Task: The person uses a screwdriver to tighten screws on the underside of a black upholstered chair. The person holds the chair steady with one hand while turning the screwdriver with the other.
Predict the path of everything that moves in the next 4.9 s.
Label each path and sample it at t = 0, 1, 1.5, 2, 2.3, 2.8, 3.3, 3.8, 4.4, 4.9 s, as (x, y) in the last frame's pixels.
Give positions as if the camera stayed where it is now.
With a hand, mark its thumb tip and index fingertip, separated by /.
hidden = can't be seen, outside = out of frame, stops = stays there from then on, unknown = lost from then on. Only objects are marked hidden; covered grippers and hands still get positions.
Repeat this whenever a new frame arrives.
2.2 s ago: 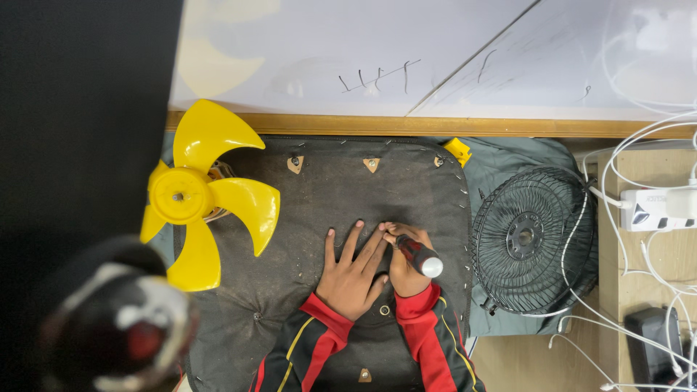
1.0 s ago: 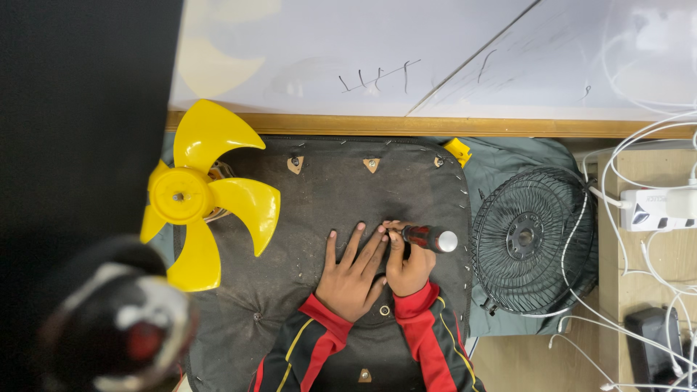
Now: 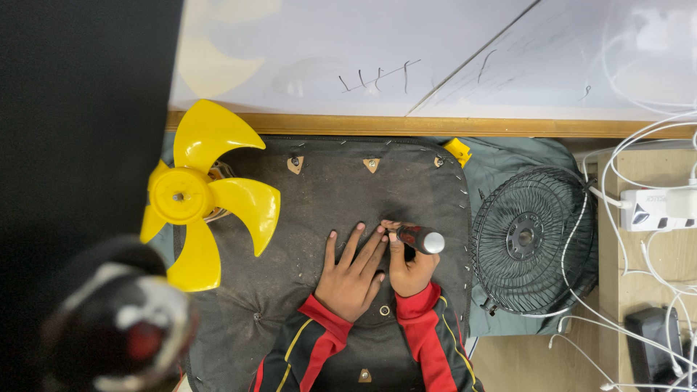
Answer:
red and black screwdriver: (415, 236) (407, 254) (419, 227) (432, 232) (446, 222) (448, 231) (430, 243) (439, 244) (443, 251) (432, 268)
left hand: (383, 276)/(382, 238) (387, 281)/(381, 237) (387, 281)/(382, 236) (397, 288)/(382, 235) (398, 292)/(383, 234) (399, 295)/(382, 235) (397, 293)/(382, 237) (390, 289)/(382, 240) (376, 277)/(370, 238) (382, 283)/(375, 238)

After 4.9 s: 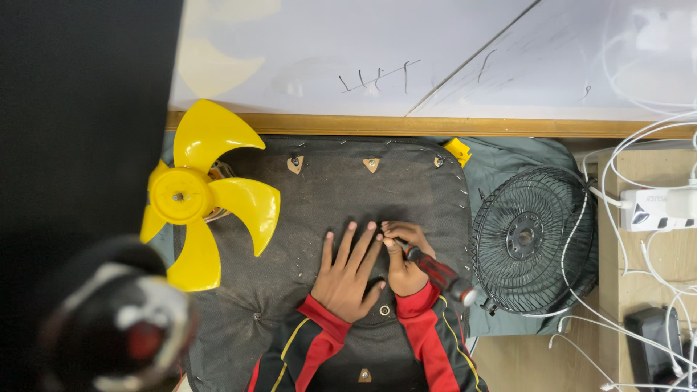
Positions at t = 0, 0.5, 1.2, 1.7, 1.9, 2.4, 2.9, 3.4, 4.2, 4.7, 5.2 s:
red and black screwdriver: (432, 269) (453, 239) (457, 245) (454, 247) (457, 247) (459, 242) (437, 277) (448, 266) (456, 264) (457, 264) (461, 256)
left hand: (382, 284)/(375, 239) (375, 279)/(363, 248) (382, 284)/(382, 243) (390, 291)/(383, 240) (390, 291)/(384, 240) (390, 290)/(383, 239) (388, 282)/(383, 233) (383, 232)/(390, 213) (383, 236)/(393, 217) stops
right hand: (385, 235)/(388, 233) (395, 231)/(399, 227) (401, 233)/(403, 231) (404, 232)/(404, 230) (409, 230)/(408, 229) (406, 231)/(405, 231) (399, 243)/(397, 245) (398, 239)/(400, 238) (403, 241)/(408, 235) stops

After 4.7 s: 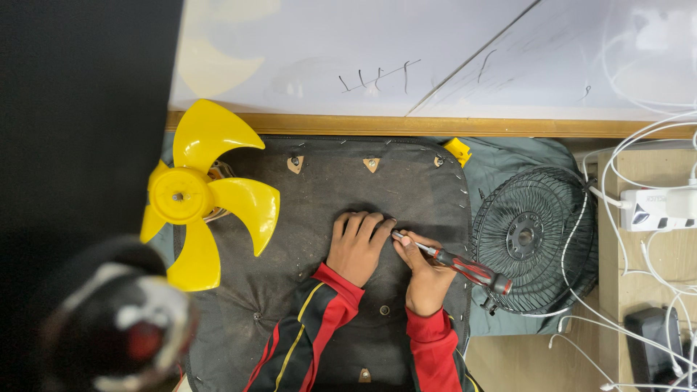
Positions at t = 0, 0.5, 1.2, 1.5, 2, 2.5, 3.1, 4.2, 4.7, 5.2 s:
red and black screwdriver: (457, 264) (462, 256) (464, 241) (469, 244) (476, 245) (473, 252) (397, 222) (414, 236) (413, 235) (442, 269)
small dark screw: (394, 233) (394, 231) (393, 230) (389, 232) (362, 223) (339, 245) (343, 244) (343, 245) (345, 249) hidden
left hand: (383, 236)/(391, 219) (386, 235)/(390, 220) (381, 235)/(388, 219) (392, 231)/(386, 221) (361, 223)/(360, 220) (335, 248)/(330, 245) (342, 248)/(337, 243) (343, 247)/(339, 237) (346, 250)/(346, 241) (349, 253)/(345, 246)
right hand: (408, 240)/(410, 235) (408, 238)/(411, 232) (407, 234)/(412, 229) (411, 237)/(414, 233) (420, 243)/(424, 240) (417, 239)/(419, 236) (383, 228)/(394, 218) (391, 237)/(402, 226) (392, 233)/(399, 221) (407, 247)/(423, 238)

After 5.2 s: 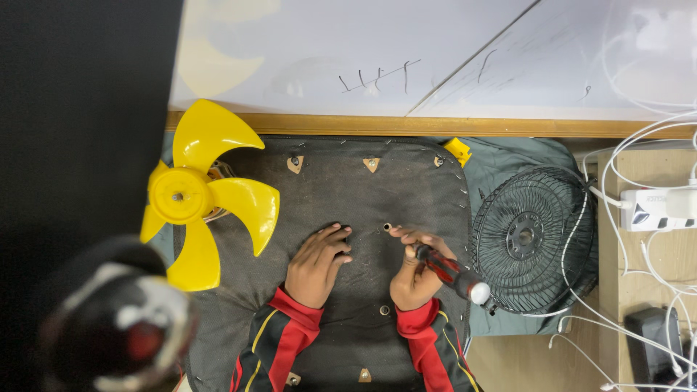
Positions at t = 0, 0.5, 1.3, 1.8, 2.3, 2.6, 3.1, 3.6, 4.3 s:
red and black screwdriver: (442, 268) (443, 268) (464, 255) (468, 261) (449, 264) (453, 257) (436, 252) (435, 227) (436, 218)
left hand: (349, 252)/(345, 246) (383, 244)/(381, 237) (389, 233)/(387, 221) (381, 235)/(389, 220) (381, 235)/(388, 223) (381, 234)/(389, 221) (383, 232)/(384, 223) stops
right hand: (407, 246)/(424, 236) (402, 244)/(422, 239) (422, 238)/(438, 235) (424, 243)/(442, 240) (408, 242)/(423, 241) (412, 239)/(425, 237) (400, 234)/(412, 233) (402, 227)/(401, 222) (401, 227)/(403, 215)

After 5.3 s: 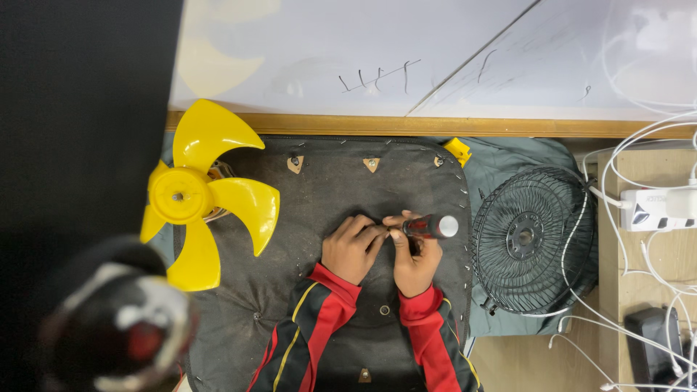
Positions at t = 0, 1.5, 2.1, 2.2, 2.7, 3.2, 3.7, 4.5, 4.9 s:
red and black screwdriver: (421, 226) (429, 219) (439, 225) (430, 226) (425, 224) (465, 232) (461, 249) (469, 256) (466, 255)
small dark screw: hidden hidden hidden hidden hidden (389, 229) (387, 228) (388, 229) (373, 219)
left hand: (384, 232)/(380, 231) (383, 232)/(381, 230) (385, 231)/(382, 229) (385, 230)/(382, 228) (382, 231)/(381, 229) (387, 233)/(386, 224) (382, 234)/(386, 218) (384, 232)/(384, 226) (372, 229)/(367, 219)
right hand: (395, 229)/(395, 223) (398, 227)/(399, 221) (400, 227)/(401, 220) (397, 228)/(400, 223) (392, 230)/(394, 222) (413, 238)/(423, 234) (410, 233)/(420, 233) (418, 237)/(429, 237) (415, 238)/(426, 236)

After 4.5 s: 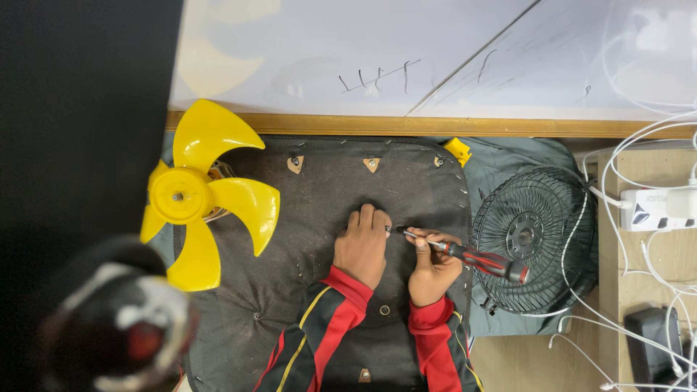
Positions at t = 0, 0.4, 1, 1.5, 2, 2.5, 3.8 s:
red and black screwdriver: (468, 256) (466, 255) (420, 239) (406, 234) (400, 233) (403, 234) (425, 267)
small dark screw: (388, 229) (372, 218) (322, 243) hidden hidden hidden hidden
left hand: (383, 231)/(384, 225) (372, 229)/(366, 219) (320, 253)/(316, 253) (324, 255)/(319, 254) (326, 256)/(319, 255) (325, 256)/(320, 255) (324, 265)/(344, 248)
right hand: (418, 237)/(429, 236) (415, 238)/(426, 236) (390, 233)/(396, 227) (393, 234)/(399, 222) (393, 234)/(396, 222) (386, 234)/(398, 221) (390, 264)/(404, 250)

